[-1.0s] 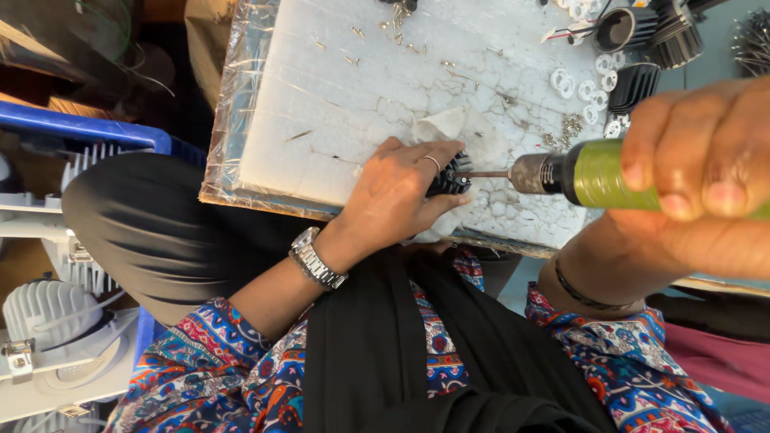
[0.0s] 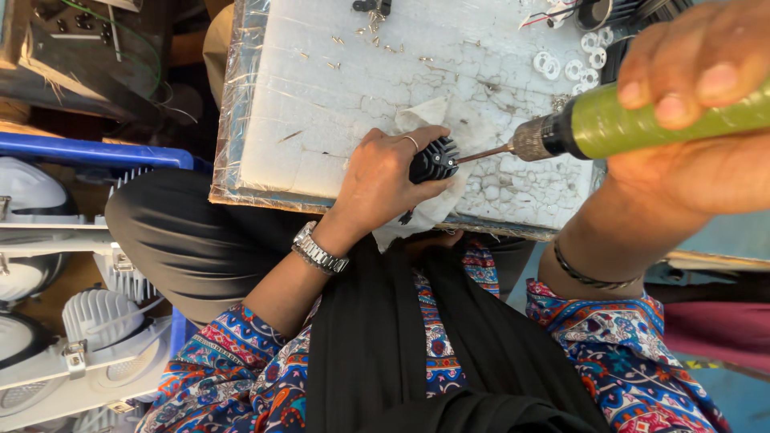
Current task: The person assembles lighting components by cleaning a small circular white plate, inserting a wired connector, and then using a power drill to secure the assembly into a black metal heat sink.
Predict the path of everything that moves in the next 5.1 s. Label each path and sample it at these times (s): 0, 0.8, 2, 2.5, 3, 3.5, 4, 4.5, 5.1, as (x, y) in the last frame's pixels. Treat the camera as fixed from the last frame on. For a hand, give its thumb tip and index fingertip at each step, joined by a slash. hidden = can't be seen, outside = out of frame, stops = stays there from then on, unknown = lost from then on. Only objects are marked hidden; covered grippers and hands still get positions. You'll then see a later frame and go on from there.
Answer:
green electric screwdriver: (632, 118) (614, 124) (612, 117) (604, 117) (603, 117) (590, 128) (628, 74) outside hidden
black finned heat sink with wired connector: (434, 161) (437, 160) (438, 162) (440, 164) (439, 162) (435, 159) (426, 164) (416, 160) (414, 148)
left hand: (445, 184)/(444, 129) (448, 183)/(447, 129) (449, 186)/(450, 132) (451, 185)/(453, 131) (451, 183)/(448, 131) (447, 184)/(444, 130) (435, 186)/(432, 136) (436, 182)/(423, 121) (428, 157)/(412, 118)
right hand: (738, 111)/(719, 118) (724, 118)/(701, 108) outside/(678, 110) outside/(676, 91) outside/(679, 73) (696, 121)/(690, 100) outside/(749, 3) (614, 88)/(652, 3) (454, 140)/(460, 100)

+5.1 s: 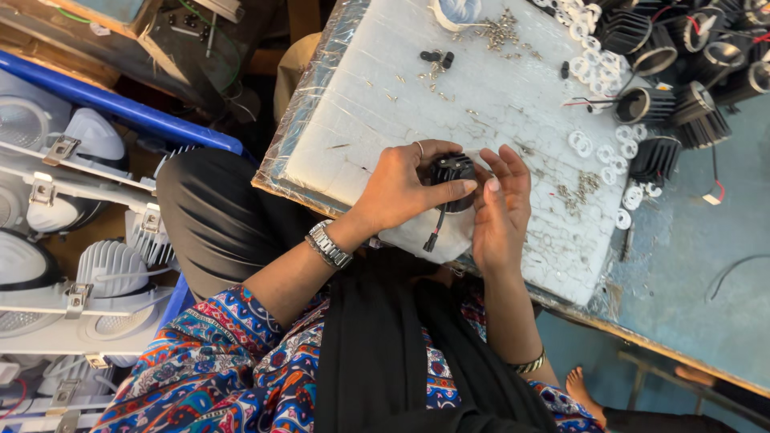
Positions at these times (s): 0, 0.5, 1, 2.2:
black finned heat sink with wired connector: (454, 179) (453, 181) (427, 141) (662, 198)
left hand: (465, 189)/(458, 153) (465, 188)/(457, 153) (423, 135)/(425, 111) (496, 172)/(500, 148)
right hand: (491, 181)/(504, 149) (484, 187)/(499, 154) (475, 190)/(493, 154) (638, 203)/(691, 197)

